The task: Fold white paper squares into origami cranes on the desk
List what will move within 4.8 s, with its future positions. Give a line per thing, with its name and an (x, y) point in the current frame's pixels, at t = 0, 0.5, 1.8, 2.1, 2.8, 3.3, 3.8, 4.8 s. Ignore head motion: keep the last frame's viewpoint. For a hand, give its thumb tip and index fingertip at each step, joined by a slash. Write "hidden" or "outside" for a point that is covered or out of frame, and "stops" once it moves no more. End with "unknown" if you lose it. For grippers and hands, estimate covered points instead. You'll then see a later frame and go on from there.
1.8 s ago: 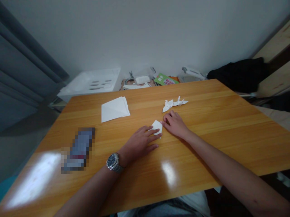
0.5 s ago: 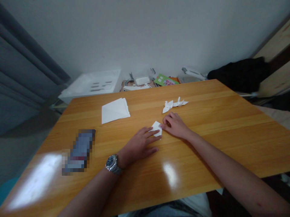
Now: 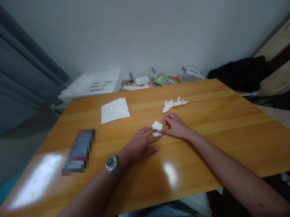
left hand: (158, 149)/(163, 138) (157, 150)/(163, 138) (158, 147)/(161, 133) (156, 142)/(159, 131) (152, 138)/(154, 128) (152, 136)/(154, 129) (151, 132)/(151, 132) (150, 134)/(149, 135)
right hand: (160, 132)/(166, 125) (159, 131)/(166, 125) (162, 123)/(163, 124) (159, 130)/(156, 127) (160, 132)/(155, 128) (159, 133)/(155, 129) (158, 132)/(156, 132) (158, 130)/(158, 131)

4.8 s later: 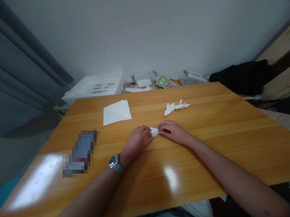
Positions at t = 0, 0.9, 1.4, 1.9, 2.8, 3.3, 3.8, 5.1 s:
partly folded white origami paper: (154, 131) (153, 132) (153, 131) (156, 135) stops
left hand: (152, 137)/(151, 138) (151, 136)/(153, 132) (152, 136)/(155, 133) (156, 141)/(158, 136) (158, 147)/(161, 137) (159, 148)/(163, 137) stops
right hand: (159, 133)/(159, 134) (159, 132)/(158, 132) (159, 130)/(157, 131) (160, 129)/(159, 129) (161, 128)/(159, 128) (164, 131)/(159, 129) stops

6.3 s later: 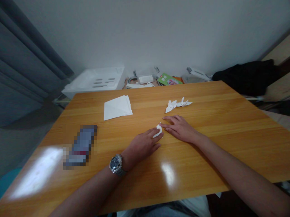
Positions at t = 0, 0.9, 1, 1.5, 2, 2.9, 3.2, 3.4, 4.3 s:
left hand: (160, 145)/(164, 134) (159, 146)/(162, 135) (158, 145)/(162, 135) (157, 142)/(163, 136) (159, 146)/(163, 136) (158, 142)/(161, 134) (159, 144)/(162, 134) (159, 144)/(162, 134) (158, 144)/(159, 130)
right hand: (167, 130)/(160, 126) (166, 129)/(160, 124) (166, 129)/(159, 125) (168, 135)/(159, 130) (167, 130)/(159, 124) (166, 131)/(159, 124) (166, 131)/(158, 125) (166, 130)/(158, 125) (162, 133)/(156, 125)

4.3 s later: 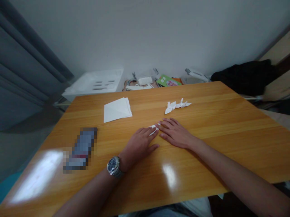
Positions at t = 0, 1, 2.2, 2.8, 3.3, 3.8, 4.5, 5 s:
partly folded white origami paper: (155, 129) (155, 127) (155, 127) (153, 127) (152, 123) (153, 126) (155, 128) (154, 131)
left hand: (158, 146)/(159, 131) (158, 145)/(159, 130) (156, 144)/(159, 132) (155, 142)/(156, 133) (153, 138)/(152, 128) (154, 138)/(155, 129) (155, 139)/(157, 130) (150, 131)/(150, 126)
right hand: (162, 135)/(156, 126) (162, 135)/(156, 124) (162, 138)/(155, 127) (162, 138)/(156, 126) (163, 138)/(157, 129) (163, 140)/(156, 134) (157, 127)/(158, 124) (156, 130)/(157, 127)

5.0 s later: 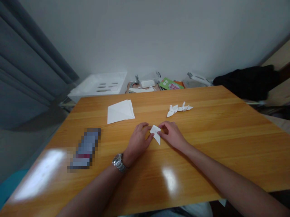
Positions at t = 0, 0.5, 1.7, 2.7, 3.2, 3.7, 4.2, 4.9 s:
left hand: (153, 133)/(153, 128) (155, 133)/(153, 130) (155, 131)/(155, 130) (156, 133)/(155, 131) (154, 131)/(154, 131) stops
right hand: (159, 132)/(159, 129) (158, 132)/(157, 129) (159, 130)/(160, 132) (159, 131)/(159, 133) (159, 131)/(159, 132) (158, 132)/(158, 135) (158, 134)/(158, 136) (160, 131)/(157, 132)

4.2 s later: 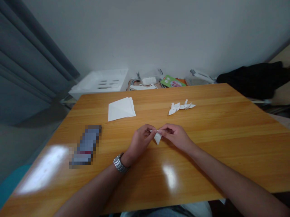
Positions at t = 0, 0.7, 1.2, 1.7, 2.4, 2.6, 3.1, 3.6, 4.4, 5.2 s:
left hand: (157, 131)/(156, 132) (156, 128)/(154, 132) (158, 132)/(156, 133) (158, 133)/(157, 134) (154, 132)/(156, 127) (155, 135)/(158, 131) (156, 138)/(159, 132) (156, 135)/(157, 134) (157, 136)/(157, 126) (154, 130)/(153, 131)
right hand: (159, 132)/(159, 134) (161, 129)/(158, 131) (160, 131)/(159, 133) (159, 132)/(159, 135) (162, 128)/(161, 131) (162, 128)/(162, 131) (162, 131)/(161, 130) (161, 130)/(160, 129) (161, 126)/(161, 126) (161, 131)/(158, 128)

